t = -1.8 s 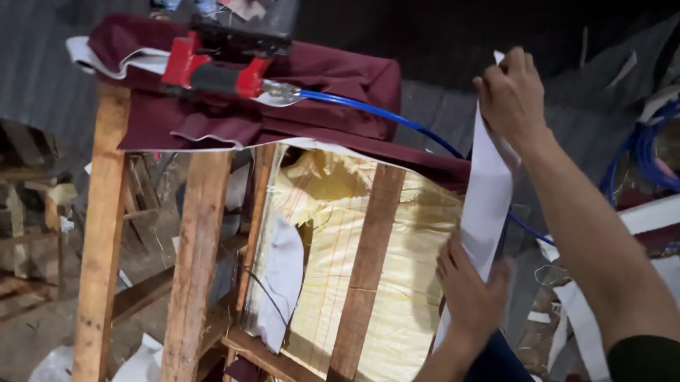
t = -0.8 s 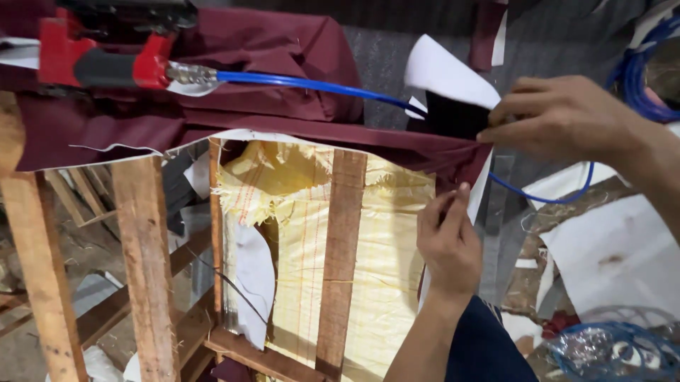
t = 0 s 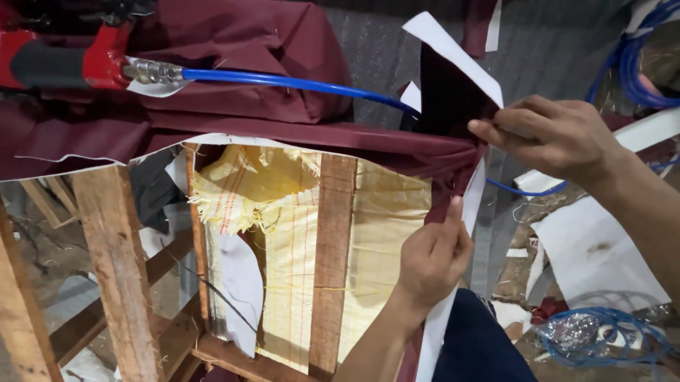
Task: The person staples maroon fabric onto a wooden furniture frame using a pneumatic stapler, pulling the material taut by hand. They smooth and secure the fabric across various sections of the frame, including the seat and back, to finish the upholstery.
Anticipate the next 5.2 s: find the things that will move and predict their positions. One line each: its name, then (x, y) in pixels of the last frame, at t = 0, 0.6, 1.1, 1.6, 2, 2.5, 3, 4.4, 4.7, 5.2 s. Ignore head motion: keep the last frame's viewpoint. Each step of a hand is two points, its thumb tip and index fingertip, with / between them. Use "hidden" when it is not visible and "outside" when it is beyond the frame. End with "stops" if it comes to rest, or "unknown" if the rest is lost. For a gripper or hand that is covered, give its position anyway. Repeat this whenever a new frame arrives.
red pneumatic stapler: (58, 55) (58, 55) (58, 55) (58, 55) (58, 5) (338, 81) outside (587, 213) (577, 304) (584, 311)
maroon upholstery fabric with white backing: (457, 178) (466, 179) (462, 241) (489, 197) (502, 144) (479, 238) (462, 272) (443, 293) (441, 272) (441, 272)
blue air hose: (308, 85) (308, 85) (308, 85) (308, 85) (288, 82) (608, 198) (630, 82) (673, 124) (655, 142) (550, 248)
left hand: (462, 228)/(464, 203) (473, 236)/(475, 192) (473, 193)/(485, 156) (487, 190)/(503, 127) (478, 194)/(500, 129) (480, 199)/(495, 137) (476, 199)/(487, 142) (471, 212)/(475, 137) outside/(368, 368) outside
right hand: (490, 141)/(475, 131) (485, 126)/(477, 121) (491, 138)/(476, 123) (316, 43)/(312, 11) (124, 78)/outside (392, 90)/(389, 16) (671, 247)/outside (588, 259)/(593, 235) (582, 336)/(585, 320) (591, 330)/(580, 306)

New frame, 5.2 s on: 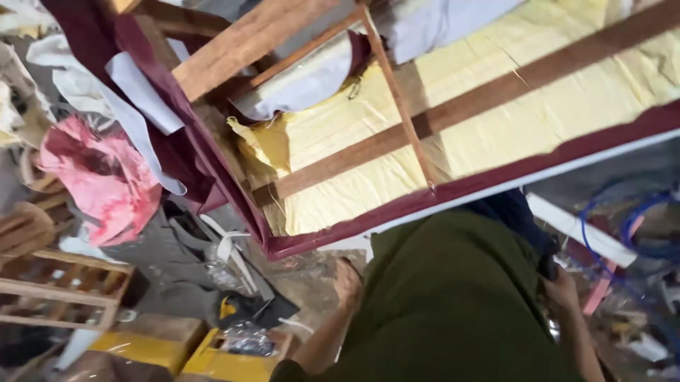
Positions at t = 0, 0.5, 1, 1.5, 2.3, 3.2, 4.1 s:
red pneumatic stapler: (547, 265) (574, 258) (525, 292) (443, 338) (328, 310) (285, 295) (275, 290)
maroon upholstery fabric with white backing: (457, 191) (470, 186) (460, 179) (418, 186) (365, 226) (360, 229) (354, 228)
blue air hose: (606, 218) (612, 225) (580, 238) (498, 304) (367, 310) (331, 294) (321, 299)
left hand: (354, 257)/(343, 250) (368, 236)/(359, 222) (335, 265)/(328, 252) (296, 285)/(292, 277) (272, 272)/(275, 265) (274, 274)/(277, 264) (269, 274)/(271, 264)
right hand: (536, 275)/(541, 264) (572, 281)/(574, 278) (520, 301)/(522, 299) (442, 340)/(446, 341) (325, 330)/(335, 318) (283, 306)/(289, 303) (273, 301)/(279, 297)

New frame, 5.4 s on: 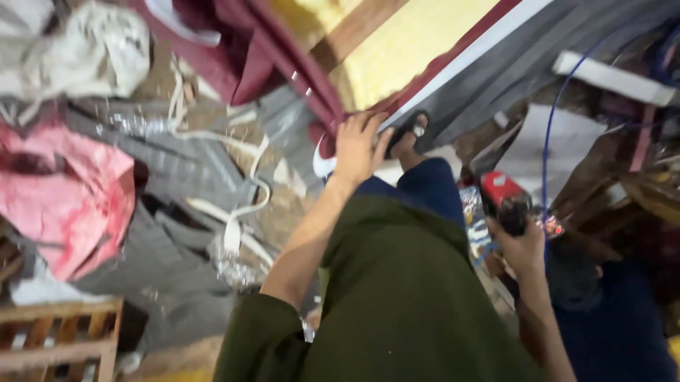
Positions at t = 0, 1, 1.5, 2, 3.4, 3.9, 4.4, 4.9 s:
red pneumatic stapler: (505, 199) (655, 136) outside outside outside outside outside outside
maroon upholstery fabric with white backing: (446, 64) outside outside outside outside outside outside outside
blue air hose: (549, 133) outside outside outside outside outside outside outside
left hand: (391, 131)/(386, 114) outside outside outside outside outside outside outside
right hand: (489, 223)/(501, 218) (652, 156)/(653, 152) outside outside outside outside outside outside

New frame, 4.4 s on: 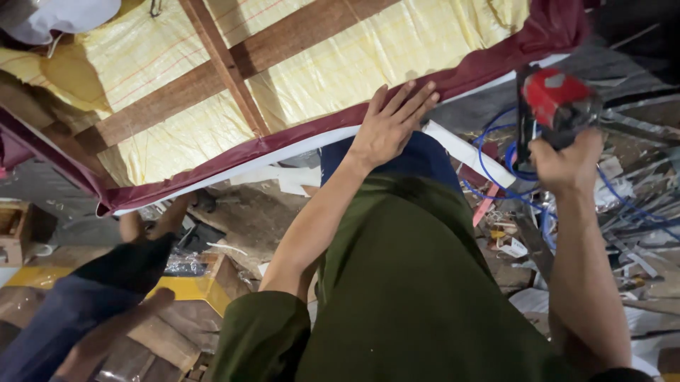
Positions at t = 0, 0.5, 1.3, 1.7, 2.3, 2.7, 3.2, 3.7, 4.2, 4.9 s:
red pneumatic stapler: (555, 108) (518, 116) (497, 120) (489, 127) (470, 131) (443, 135) (423, 142) (406, 147) (385, 151) (365, 159)
maroon upholstery fabric with white backing: (292, 138) (288, 136) (284, 137) (278, 140) (275, 140) (270, 142) (265, 146) (262, 147) (256, 148) (252, 151)
blue air hose: (487, 164) (478, 163) (547, 138) (544, 142) (523, 139) (502, 141) (482, 143) (465, 143) (444, 142) (419, 153)
left hand: (414, 126)/(434, 92) (396, 129)/(420, 98) (383, 134)/(406, 105) (376, 130)/(379, 104) (365, 120)/(352, 103) (365, 120)/(351, 106) (364, 122)/(350, 105) (336, 131)/(323, 109) (328, 134)/(308, 110) (316, 142)/(298, 108)
right hand: (536, 139)/(538, 125) (503, 146)/(504, 141) (485, 154)/(487, 157) (475, 157)/(475, 150) (457, 159)/(458, 146) (435, 163)/(433, 150) (416, 170)/(416, 157) (400, 175)/(401, 167) (379, 179)/(383, 159) (359, 183)/(361, 173)

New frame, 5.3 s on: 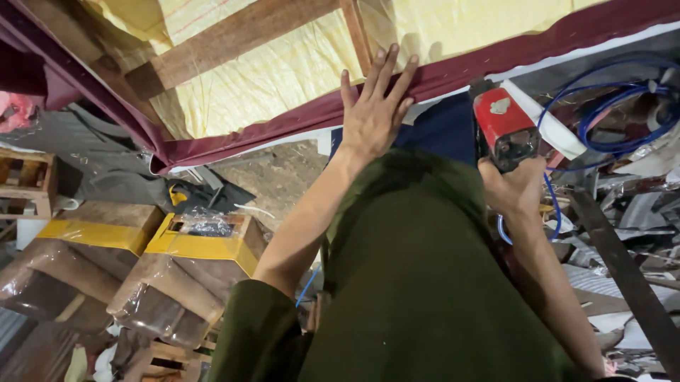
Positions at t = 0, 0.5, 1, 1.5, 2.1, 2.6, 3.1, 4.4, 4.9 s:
red pneumatic stapler: (503, 124) (485, 125) (467, 135) (446, 138) (441, 140) (418, 144) (422, 152) (389, 156) (371, 159)
maroon upholstery fabric with white backing: (340, 106) (333, 109) (372, 97) (365, 100) (368, 98) (368, 98) (358, 106) (331, 109) (323, 109)
blue air hose: (590, 117) (561, 122) (548, 122) (487, 133) (479, 133) (470, 137) (469, 166) (427, 159) (406, 157)
left hand: (411, 97)/(411, 56) (408, 102)/(402, 59) (378, 111)/(361, 98) (361, 118)/(358, 108) (359, 112)/(355, 102) (359, 117)/(358, 101) (336, 125)/(336, 116) (311, 135)/(314, 119) (310, 133)/(310, 119)
right hand: (487, 156)/(490, 150) (467, 157)/(476, 132) (451, 163)/(457, 161) (434, 169)/(438, 162) (425, 167)/(430, 152) (408, 174)/(415, 160) (408, 181)/(411, 177) (373, 181)/(387, 168) (359, 183)/(364, 176)

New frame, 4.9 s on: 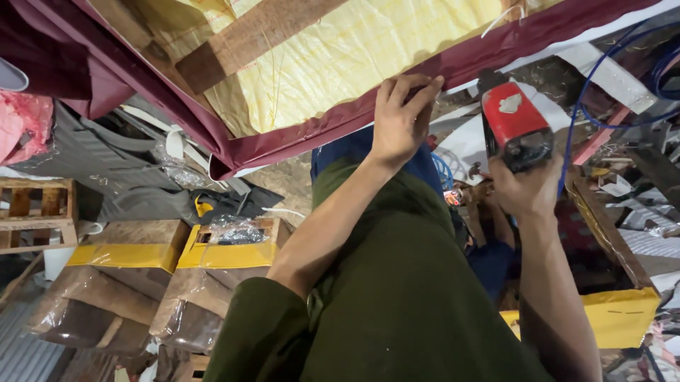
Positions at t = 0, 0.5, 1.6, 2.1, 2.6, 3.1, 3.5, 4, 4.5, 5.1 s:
red pneumatic stapler: (514, 122) (501, 130) (448, 140) (421, 152) (403, 154) (376, 159) (368, 166) (371, 161) (338, 176) (330, 180)
maroon upholstery fabric with white backing: (457, 64) (450, 66) (409, 81) (391, 89) (375, 93) (367, 100) (340, 114) (328, 118) (321, 124) (305, 133)
blue air hose: (576, 111) (567, 119) (529, 123) (506, 121) (483, 122) (470, 137) (446, 151) (434, 159) (412, 171) (393, 188)
left hand: (432, 99)/(442, 78) (424, 100)/(430, 80) (380, 118)/(383, 98) (363, 119)/(362, 105) (349, 126)/(347, 109) (323, 136)/(327, 119) (301, 148)/(299, 131) (299, 145)/(298, 128) (291, 153)/(292, 138) (272, 160)/(272, 147)
right hand: (497, 155)/(502, 146) (480, 161)/(488, 149) (438, 169)/(442, 171) (413, 178)/(415, 163) (394, 182)/(397, 167) (370, 186)/(377, 168) (359, 190)/(364, 183) (362, 189)/(365, 187) (332, 200)/(335, 191) (321, 204)/(327, 199)

